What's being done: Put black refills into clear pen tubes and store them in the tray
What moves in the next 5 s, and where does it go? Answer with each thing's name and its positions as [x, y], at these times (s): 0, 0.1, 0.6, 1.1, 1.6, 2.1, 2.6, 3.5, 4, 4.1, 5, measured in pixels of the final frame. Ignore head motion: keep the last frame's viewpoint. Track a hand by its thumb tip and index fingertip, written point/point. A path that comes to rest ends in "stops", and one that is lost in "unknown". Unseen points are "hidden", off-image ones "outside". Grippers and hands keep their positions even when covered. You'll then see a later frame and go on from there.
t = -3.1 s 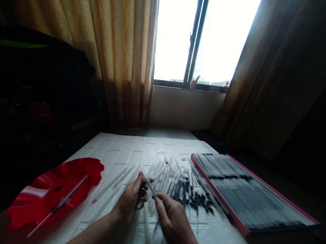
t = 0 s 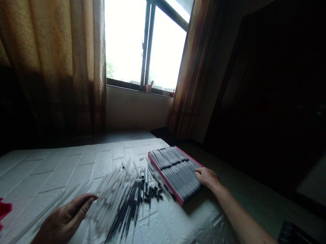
clear pen tube: hidden hidden hidden hidden [136, 173] [120, 191] [105, 204] [99, 202] [97, 204] [98, 204] [98, 209]
black pen refill: hidden hidden hidden hidden hidden hidden hidden [130, 192] [140, 190] [144, 183] [137, 173]
left hand: [91, 205]/[96, 200] [90, 203]/[93, 198] [85, 198]/[91, 192] [82, 197]/[87, 185] [86, 198]/[90, 186] [96, 210]/[105, 195] [97, 215]/[104, 204] [94, 209]/[102, 201] [95, 210]/[102, 201] [95, 211]/[102, 201] [98, 215]/[105, 207]
right hand: [197, 172]/[194, 172] [197, 173]/[193, 170] [192, 167]/[190, 164] [149, 173]/[147, 173] [140, 175]/[142, 176] [135, 192]/[134, 193] [140, 184]/[136, 184] [135, 218]/[135, 220] [140, 202]/[133, 204] [147, 191]/[142, 190] [122, 189]/[121, 189]

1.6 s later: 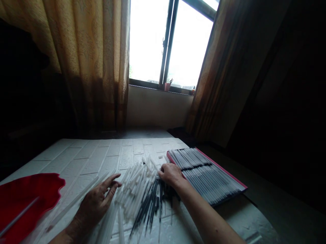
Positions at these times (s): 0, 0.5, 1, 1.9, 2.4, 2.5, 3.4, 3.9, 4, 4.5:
clear pen tube: [157, 169] [144, 184] [132, 194] [127, 191] [125, 192] [126, 192] [128, 197] [128, 192] [127, 191] [125, 191]
black pen refill: hidden hidden hidden [152, 186] [164, 186] [169, 181] [162, 170] [141, 166] [139, 166] hidden
left hand: [116, 185]/[119, 175] [126, 197]/[133, 185] [127, 202]/[131, 193] [124, 196]/[129, 190] [124, 197]/[129, 190] [124, 197]/[129, 190] [128, 202]/[133, 196] [127, 199]/[130, 198] [126, 197]/[128, 198] [124, 197]/[128, 190]
right hand: [160, 172]/[162, 173] [158, 187]/[157, 189] [163, 181]/[159, 180] [158, 212]/[158, 214] [165, 198]/[158, 199] [172, 189]/[167, 187] [149, 182]/[147, 182] [132, 184]/[130, 184] [129, 183]/[126, 182] [166, 169]/[162, 169]

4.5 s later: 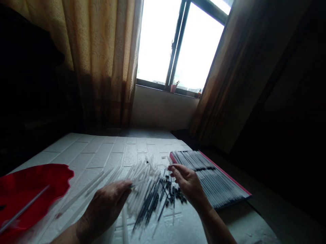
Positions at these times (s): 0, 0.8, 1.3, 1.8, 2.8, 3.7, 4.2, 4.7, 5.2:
clear pen tube: [131, 186] [137, 192] [140, 192] [141, 195] stops
small black pen tip: hidden [169, 196] [155, 189] [151, 194] [151, 196] [151, 197] [152, 195] [152, 199] [151, 196]
left hand: [130, 191]/[133, 186] [132, 196]/[135, 191] [134, 197]/[137, 193] [134, 198]/[139, 194] stops
right hand: [171, 169]/[167, 169] [174, 201]/[168, 201] [155, 192]/[155, 190] [151, 198]/[151, 197] [154, 197]/[150, 199] [154, 199]/[152, 199] [154, 198]/[151, 199] [154, 198]/[152, 203] [155, 200]/[151, 195]

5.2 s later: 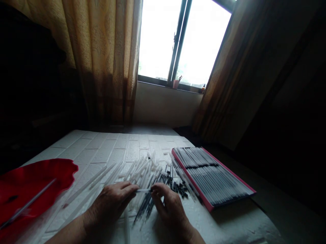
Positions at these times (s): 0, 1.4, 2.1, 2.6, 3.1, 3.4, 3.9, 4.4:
clear pen tube: [141, 190] [142, 193] [142, 193] [145, 187] [139, 186] [137, 186] [126, 185] [133, 185]
left hand: [134, 193]/[139, 190] [135, 194]/[139, 192] [135, 195]/[139, 192] [134, 192]/[137, 188] [135, 187]/[134, 186] [135, 186]/[136, 184] [130, 178]/[132, 185] [134, 190]/[132, 194]
right hand: [155, 194]/[152, 189] [155, 195]/[152, 193] [154, 195]/[151, 195] [160, 188]/[157, 189] [158, 191]/[156, 191] [154, 200]/[152, 200] [152, 204]/[148, 207] [178, 186]/[175, 185]

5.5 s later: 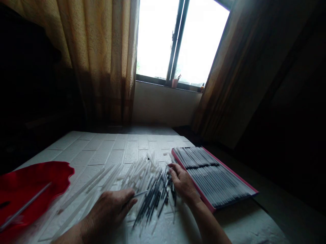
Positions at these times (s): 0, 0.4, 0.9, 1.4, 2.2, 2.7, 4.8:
clear pen tube: [137, 195] [137, 195] [142, 192] [142, 198] [142, 208] [146, 199] [244, 174]
clear pen cap: [169, 166] [163, 180] [155, 190] hidden hidden hidden hidden
left hand: [134, 199]/[129, 204] [134, 199]/[130, 204] [134, 197]/[134, 194] [135, 203]/[134, 202] [136, 209]/[131, 216] [138, 203]/[137, 201] unknown
right hand: [170, 169]/[166, 166] [161, 184]/[158, 179] [159, 193]/[152, 191] [152, 200]/[145, 197] [150, 206]/[145, 210] [156, 199]/[150, 199] [242, 163]/[240, 156]

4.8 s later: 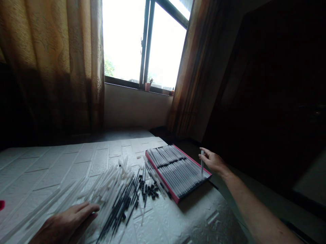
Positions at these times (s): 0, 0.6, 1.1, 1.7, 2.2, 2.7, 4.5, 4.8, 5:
clear pen tube: [202, 163] [192, 162] [192, 166] [189, 167] hidden hidden hidden hidden hidden
clear pen tube: hidden hidden hidden hidden hidden [122, 170] [90, 204] [89, 198] [85, 192]
right hand: [200, 155]/[199, 149] [190, 161]/[188, 153] [189, 164]/[185, 162] [185, 164]/[181, 162] [143, 181]/[140, 180] [124, 176]/[129, 172] [106, 210]/[109, 212] [102, 220]/[104, 209] [112, 209]/[109, 204]

